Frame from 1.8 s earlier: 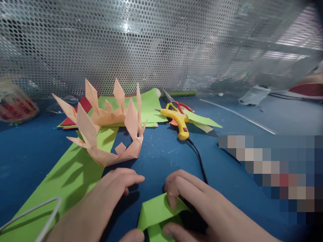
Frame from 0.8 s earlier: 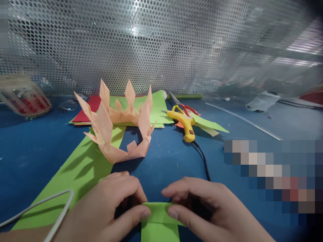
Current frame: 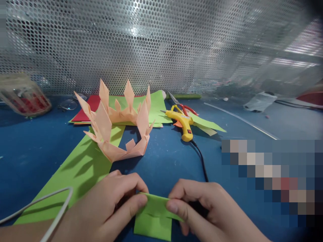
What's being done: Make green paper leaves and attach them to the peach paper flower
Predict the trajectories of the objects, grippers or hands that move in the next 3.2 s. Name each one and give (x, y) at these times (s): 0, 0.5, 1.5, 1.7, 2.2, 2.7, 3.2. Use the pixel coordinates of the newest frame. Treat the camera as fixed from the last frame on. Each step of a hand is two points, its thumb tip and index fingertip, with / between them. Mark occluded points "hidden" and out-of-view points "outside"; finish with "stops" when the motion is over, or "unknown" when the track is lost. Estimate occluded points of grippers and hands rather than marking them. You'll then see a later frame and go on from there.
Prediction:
small folded green paper: (154, 216) (154, 224) (155, 208) (153, 206) (152, 204) (155, 211) (167, 206)
left hand: (144, 195)/(142, 211) (146, 199)/(134, 229) (150, 199)/(113, 222) (155, 214)/(109, 223) (131, 196)/(141, 196) (134, 197)/(150, 210) (155, 230)/(164, 217)
right hand: (160, 199)/(166, 221) (160, 201)/(147, 216) (161, 187)/(199, 204) (165, 184)/(192, 203) (167, 195)/(160, 174) (169, 218)/(171, 232) (190, 184)/(179, 196)

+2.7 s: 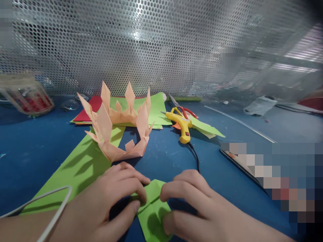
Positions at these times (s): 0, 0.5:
small folded green paper: (152, 210) (165, 206)
left hand: (132, 196)/(147, 209) (152, 228)/(161, 217)
right hand: (165, 217)/(167, 232) (187, 185)/(176, 197)

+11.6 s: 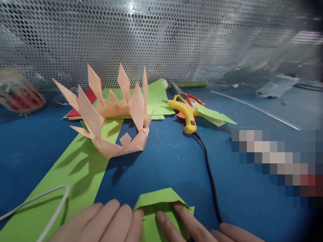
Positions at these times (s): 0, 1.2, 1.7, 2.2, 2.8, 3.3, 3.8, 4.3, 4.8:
small folded green paper: hidden (165, 211) (162, 211) (164, 211) (167, 215) (169, 214) (164, 211) (163, 210) (160, 195)

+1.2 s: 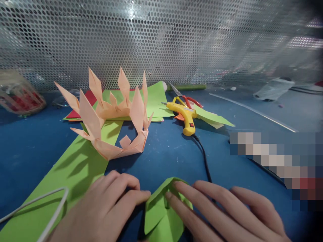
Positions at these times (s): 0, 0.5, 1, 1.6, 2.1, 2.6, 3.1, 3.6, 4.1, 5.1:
small folded green paper: (164, 214) (161, 213) (163, 214) (166, 218) (168, 216) (163, 213) (161, 213) (159, 197) (161, 202) (158, 218)
left hand: (142, 221)/(148, 197) (137, 225)/(140, 214) (136, 223)/(141, 214) (135, 225)/(162, 211) unknown

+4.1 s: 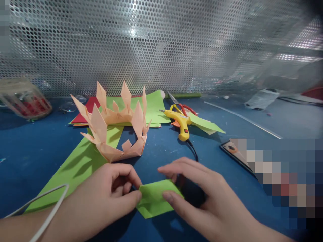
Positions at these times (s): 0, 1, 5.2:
small folded green paper: (157, 198) (155, 213) (153, 208)
left hand: (143, 193)/(138, 195) (145, 196)/(145, 208) (153, 223)/(154, 196)
right hand: (166, 186)/(157, 176) (160, 193)/(161, 210) unknown

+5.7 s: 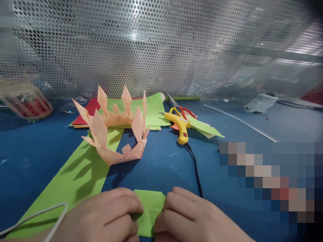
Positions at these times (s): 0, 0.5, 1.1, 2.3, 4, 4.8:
small folded green paper: (149, 212) (148, 208) (147, 206) (147, 206) (150, 207) (147, 205)
right hand: (153, 220)/(162, 236) (159, 204)/(163, 231) (156, 197)/(159, 217) (164, 204)/(166, 220) (172, 193)/(160, 207) (143, 202)/(146, 201)

